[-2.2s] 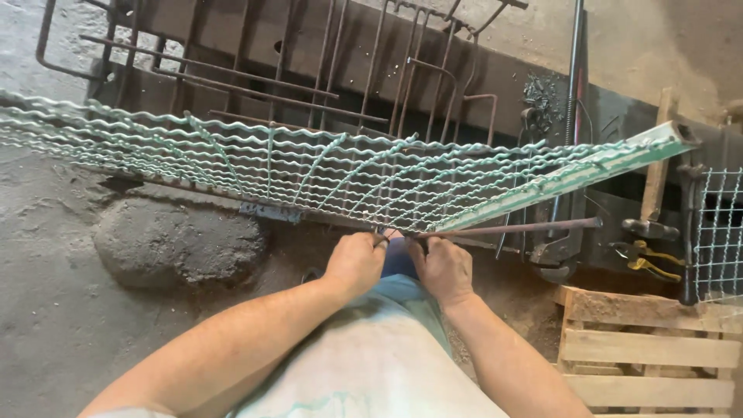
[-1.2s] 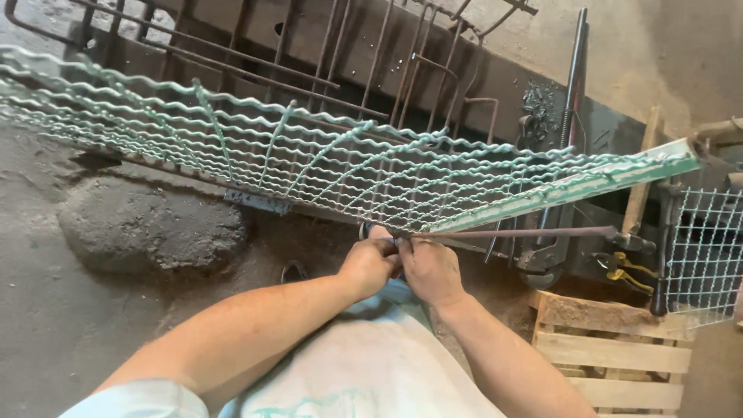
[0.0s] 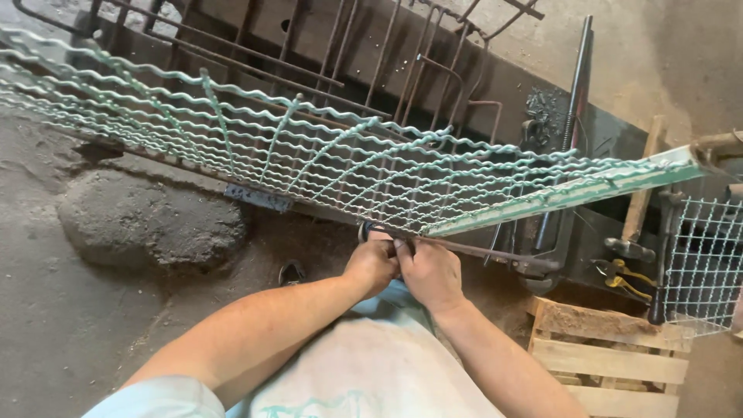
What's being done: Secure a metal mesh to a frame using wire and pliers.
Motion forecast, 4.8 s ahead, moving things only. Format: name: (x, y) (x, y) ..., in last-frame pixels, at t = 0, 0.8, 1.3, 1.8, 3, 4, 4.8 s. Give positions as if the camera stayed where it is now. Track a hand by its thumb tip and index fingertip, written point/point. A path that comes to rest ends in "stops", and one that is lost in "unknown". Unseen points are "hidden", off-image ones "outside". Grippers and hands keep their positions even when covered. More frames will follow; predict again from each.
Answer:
green wire mesh panel with metal frame: (331, 165) (338, 176) (340, 175) (334, 173) (332, 172) (336, 178) (344, 196)
rusty metal rod: (476, 252) (423, 242) (409, 234) (399, 233) (395, 237) (401, 238) (406, 238)
left hand: (405, 258)/(400, 266) (397, 254)/(395, 259) (396, 252)/(394, 256) (396, 253)/(399, 249) (398, 266)/(392, 257) (396, 248)/(389, 249) (401, 239)/(402, 233)

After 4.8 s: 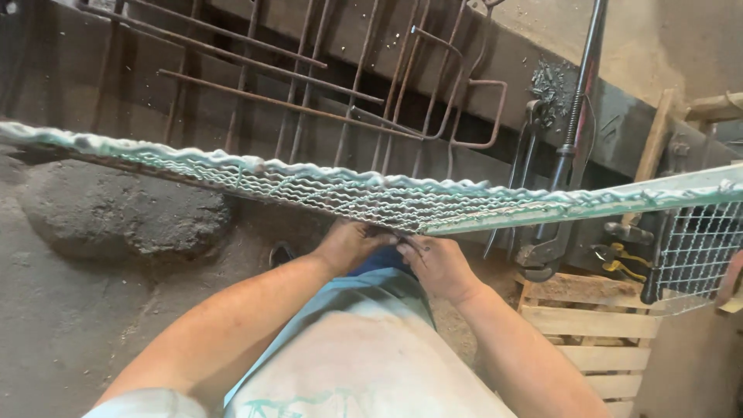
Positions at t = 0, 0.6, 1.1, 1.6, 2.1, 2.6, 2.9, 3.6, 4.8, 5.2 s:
rusty metal rod: (401, 236) (402, 237) (411, 240) (413, 238) (416, 238) (416, 238) (417, 238) (413, 237) stops
right hand: (397, 247)/(402, 251) (395, 261)/(401, 241) (393, 269)/(402, 238) (359, 275)/(373, 237) (350, 277)/(368, 242) (397, 253)/(396, 242) (415, 246)/(410, 240) (406, 233)/(409, 223) (425, 251)/(430, 245) (410, 244)/(411, 235)

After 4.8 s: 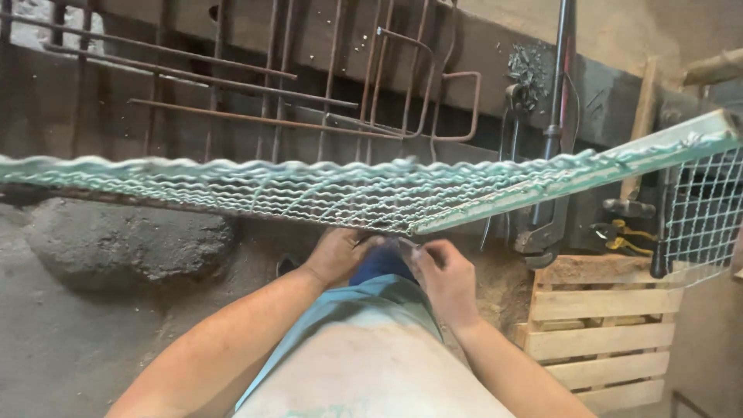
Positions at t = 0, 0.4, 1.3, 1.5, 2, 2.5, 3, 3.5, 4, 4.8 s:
green wire mesh panel with metal frame: (325, 194) (308, 192) (309, 176) (308, 177) (310, 180) stops
rusty metal rod: (406, 242) (398, 243) (486, 241) (474, 240) (480, 233) (489, 237) (486, 243) (462, 250) stops
right hand: (416, 252)/(422, 245) (397, 247)/(397, 238) (536, 260)/(544, 243) (528, 261)/(540, 247) (515, 254)/(546, 225) (467, 285)/(471, 273) (405, 241)/(400, 233) (395, 233)/(387, 245) (402, 231)/(393, 236) (396, 230)/(390, 239)

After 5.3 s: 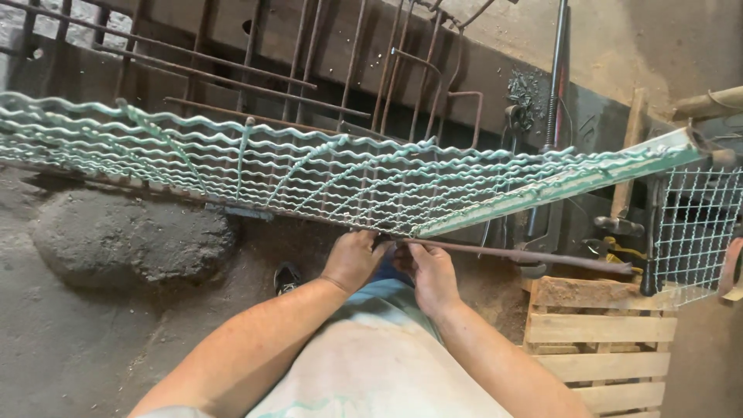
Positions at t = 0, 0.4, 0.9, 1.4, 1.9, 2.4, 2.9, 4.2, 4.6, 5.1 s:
green wire mesh panel with metal frame: (325, 179) (325, 177) (321, 169) (319, 173) (316, 169) (321, 165) (321, 169) (331, 164) (333, 175) (331, 186)
rusty metal rod: (505, 253) (506, 247) (520, 260) (503, 255) (477, 239) (503, 258) (503, 257) (502, 258) (513, 266) (510, 274)
long dark steel pincer pliers: (509, 157) (509, 157) (509, 157) (509, 157) (509, 157) (509, 157) (509, 157) (427, 289) (436, 275) (434, 272)
right hand: (407, 236)/(400, 242) (408, 235)/(401, 240) (414, 250)/(411, 253) (459, 261)/(451, 248) (442, 261)/(449, 223) (465, 270)/(488, 229) (473, 252)/(499, 216) (442, 324)/(441, 299) (457, 303)/(445, 273) (452, 301)/(441, 275)

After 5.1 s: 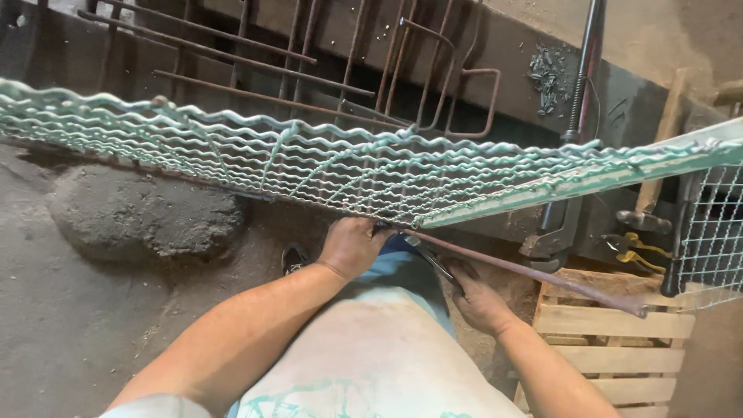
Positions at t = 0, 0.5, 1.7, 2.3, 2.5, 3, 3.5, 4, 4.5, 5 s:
green wire mesh panel with metal frame: (331, 170) (336, 175) (329, 177) (324, 177) (327, 177) (328, 169) (341, 154) (342, 199) (331, 135) (324, 136)
rusty metal rod: (517, 269) (521, 273) (528, 275) (540, 275) (543, 278) (533, 275) (534, 273) (520, 292) (536, 256) (545, 258)
long dark steel pincer pliers: (437, 262) (436, 263) (433, 264) (428, 263) (428, 263) (446, 282) (433, 300) (446, 291) (438, 298) (425, 274)
right hand: (454, 293)/(445, 265) (449, 293)/(441, 268) (446, 288)/(439, 266) (447, 291)/(435, 264) (447, 293)/(437, 268) (451, 312)/(450, 299) (434, 325)/(436, 302) (460, 317)/(454, 301) (448, 315)/(462, 319) (450, 298)/(437, 277)

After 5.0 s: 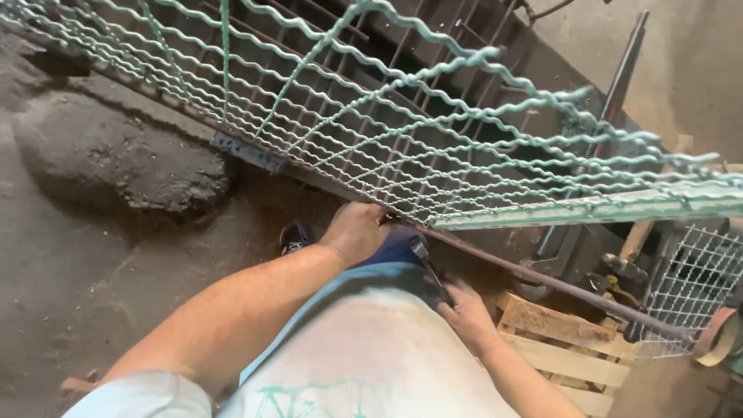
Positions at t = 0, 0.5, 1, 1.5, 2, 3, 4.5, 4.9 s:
green wire mesh panel with metal frame: (354, 116) (351, 122) (347, 125) (349, 122) (352, 124) (351, 136) (340, 128) (346, 124)
rusty metal rod: (546, 280) (550, 289) (557, 290) (556, 292) (555, 292) (547, 280) (500, 266) (505, 271)
long dark steel pincer pliers: (433, 273) (434, 268) (435, 266) (437, 262) (438, 263) (429, 265) (412, 272) (415, 274)
right hand: (438, 304)/(428, 281) (441, 294)/(433, 276) (442, 295)/(434, 267) (442, 287)/(432, 267) (435, 281)/(451, 283) (424, 297)/(427, 289) (402, 311)/(403, 302) (409, 308)/(418, 275)

